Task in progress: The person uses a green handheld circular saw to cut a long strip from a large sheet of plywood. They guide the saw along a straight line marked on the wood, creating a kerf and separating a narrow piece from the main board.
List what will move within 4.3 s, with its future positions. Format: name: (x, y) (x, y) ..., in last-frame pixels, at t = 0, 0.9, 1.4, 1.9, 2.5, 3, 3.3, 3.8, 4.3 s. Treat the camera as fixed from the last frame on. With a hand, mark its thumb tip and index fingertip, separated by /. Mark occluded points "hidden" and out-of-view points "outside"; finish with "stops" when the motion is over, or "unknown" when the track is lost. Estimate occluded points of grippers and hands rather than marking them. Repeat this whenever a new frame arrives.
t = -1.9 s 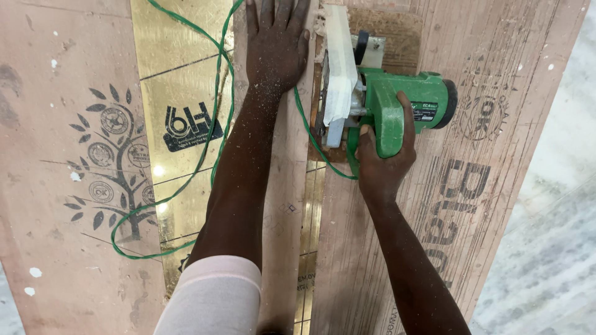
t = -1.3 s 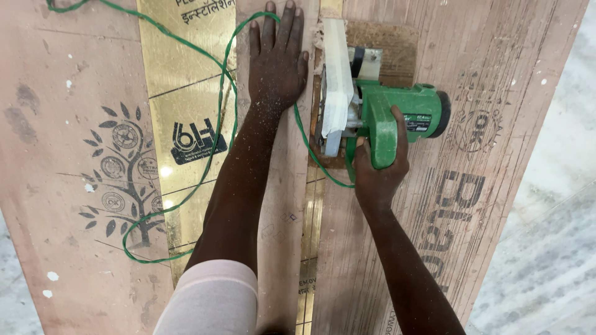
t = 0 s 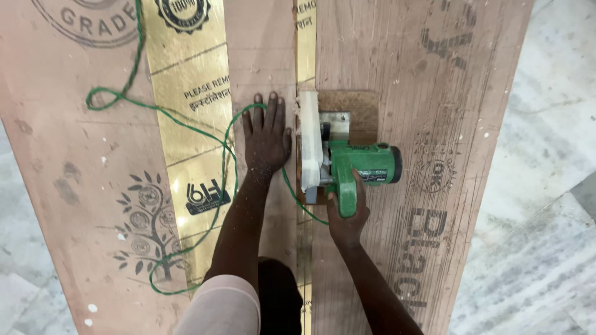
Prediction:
green circular saw: (345, 158) (343, 150) (344, 142) (345, 134) (346, 123) (346, 115) (347, 109) (347, 99) (348, 88)
green power cord: (229, 127) (228, 125) (228, 124) (228, 98) (225, 76) (224, 77) (225, 69) (224, 56) (223, 45)
left hand: (288, 129)/(278, 98) (287, 129)/(276, 98) (287, 128)/(277, 97) (286, 99)/(275, 68) (283, 80)/(274, 47) (283, 79)/(272, 46) (284, 75)/(273, 41) (284, 61)/(272, 26) (284, 50)/(271, 15)
right hand: (332, 194)/(355, 170) (331, 185)/(354, 160) (332, 179)/(354, 152) (334, 173)/(355, 144) (334, 163)/(356, 134) (333, 151)/(356, 121) (333, 146)/(356, 116) (334, 137)/(358, 105) (335, 127)/(359, 93)

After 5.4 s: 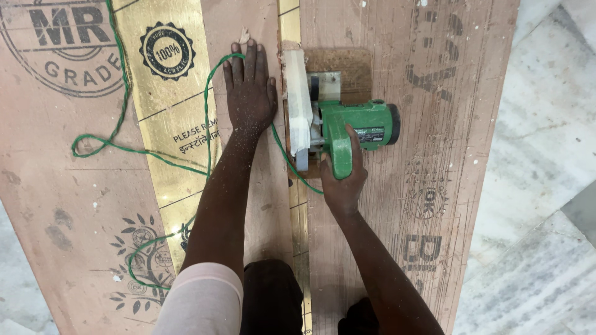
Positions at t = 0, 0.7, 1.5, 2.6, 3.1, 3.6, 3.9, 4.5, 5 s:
green circular saw: (337, 120) (337, 108) (338, 94) (339, 74) (339, 66) (339, 55) (339, 49) (339, 38) (338, 30)
green power cord: (210, 77) (208, 68) (206, 54) hidden (202, 24) (201, 18) (201, 15) (202, 11) (201, 5)
left hand: (271, 77)/(257, 44) (270, 68)/(257, 35) (269, 55)/(257, 20) unknown
right hand: (326, 156)/(349, 125) (327, 146)/(349, 113) (325, 132)/(349, 97) (325, 116)/(349, 78) (325, 108)/(350, 69) (325, 99)/(350, 59) (325, 93)/(350, 52) (324, 84)/(350, 40) (326, 77)/(351, 33)

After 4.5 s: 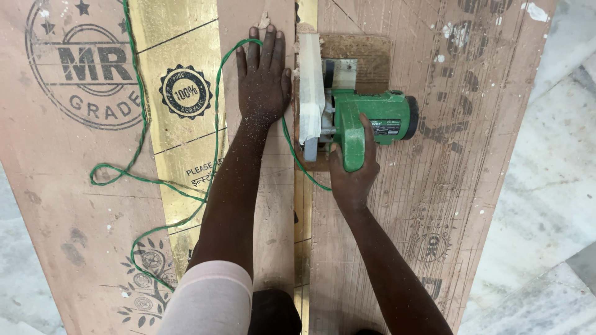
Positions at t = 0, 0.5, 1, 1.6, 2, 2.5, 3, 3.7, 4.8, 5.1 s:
green circular saw: (352, 109) (352, 101) (351, 93) (350, 84) (349, 79) (345, 72) (347, 61) (346, 49) (359, 15) (358, 47)
green power cord: (222, 65) (221, 60) (219, 56) (218, 54) (219, 52) (219, 43) (218, 41) (221, 36) (227, 8) (234, 35)
left hand: (286, 67)/(276, 32) (286, 61)/(277, 26) (283, 54)/(276, 19) (283, 50)/(276, 13) (283, 48)/(276, 11) (281, 41)/(274, 3) (282, 38)/outside (286, 36)/outside (291, 25)/outside (298, 45)/(289, 11)
right hand: (335, 147)/(362, 114) (337, 141)/(364, 108) (336, 132)/(362, 98) (336, 124)/(363, 88) (337, 118)/(364, 81) (336, 112)/(360, 73) (337, 103)/(363, 64) (337, 90)/(364, 49) (341, 74)/(372, 33) (342, 96)/(369, 60)

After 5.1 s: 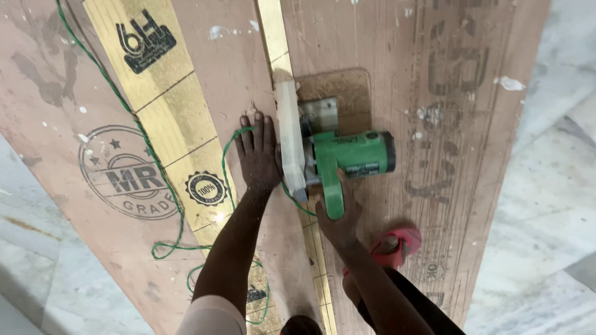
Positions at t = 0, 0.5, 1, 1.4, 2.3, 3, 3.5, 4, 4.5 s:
green circular saw: (330, 152) (323, 131) (321, 148) (319, 144) (317, 128) (316, 115) (313, 103) (310, 89) (309, 79)
green power cord: (224, 151) (212, 139) (211, 154) (205, 140) (179, 76) (178, 65) (173, 60) (166, 52) (163, 48)
left hand: (279, 139)/(266, 113) (270, 127)/(256, 100) (270, 144)/(253, 114) (263, 128)/(247, 99) (254, 93)/(227, 34) (258, 90)/(226, 23) (257, 92)/(221, 12) (254, 90)/(219, 4) (252, 89)/(219, 2)
right hand: (322, 194)/(338, 169) (316, 181)/(333, 154) (315, 183)/(333, 156) (312, 177)/(329, 150) (312, 163)/(328, 136) (311, 150)/(328, 120) (309, 140)/(325, 108) (306, 129)/(324, 93) (305, 121)/(324, 82)

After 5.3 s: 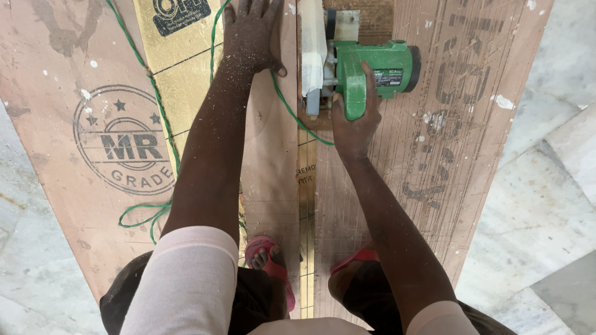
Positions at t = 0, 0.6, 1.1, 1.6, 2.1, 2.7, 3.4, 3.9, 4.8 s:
green circular saw: (352, 61) (354, 48) (353, 35) (357, 19) (355, 5) outside outside outside outside
green power cord: (215, 21) (215, 11) (213, 5) outside outside outside outside outside outside
left hand: (281, 73)/outside (280, 65)/outside (278, 58)/outside (281, 43)/outside (280, 36)/outside (281, 29)/outside (280, 29)/outside outside outside
right hand: (339, 99)/(366, 64) (339, 86)/(367, 48) (340, 74)/(368, 34) (341, 61)/(369, 18) (342, 49)/(370, 4) (344, 37)/outside (344, 21)/outside (342, 7)/outside outside

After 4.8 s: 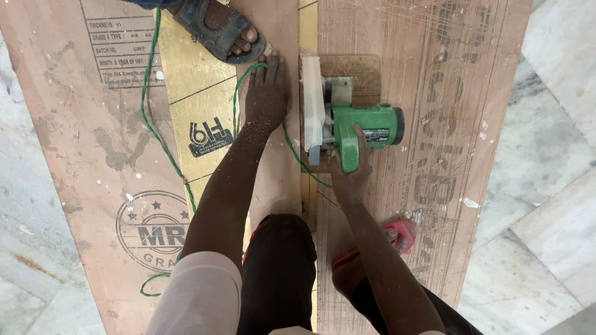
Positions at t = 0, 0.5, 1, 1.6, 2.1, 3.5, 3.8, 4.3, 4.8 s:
green circular saw: (347, 121) (347, 113) (348, 106) (349, 94) (350, 86) (350, 61) (349, 56) (350, 48) (350, 40)
green power cord: (237, 85) (238, 79) (235, 67) (233, 52) (233, 40) (224, 2) outside outside (213, 6)
left hand: (284, 90)/(279, 58) (277, 86)/(278, 56) (278, 77)/(279, 44) (276, 62)/(277, 28) (277, 51)/(276, 15) (283, 36)/outside (283, 36)/outside (274, 29)/outside (272, 16)/outside
right hand: (337, 153)/(357, 125) (338, 146)/(357, 117) (338, 140)/(358, 110) (338, 129)/(358, 99) (337, 120)/(359, 89) (339, 98)/(361, 64) (339, 92)/(360, 58) (339, 83)/(360, 49) (339, 76)/(361, 41)

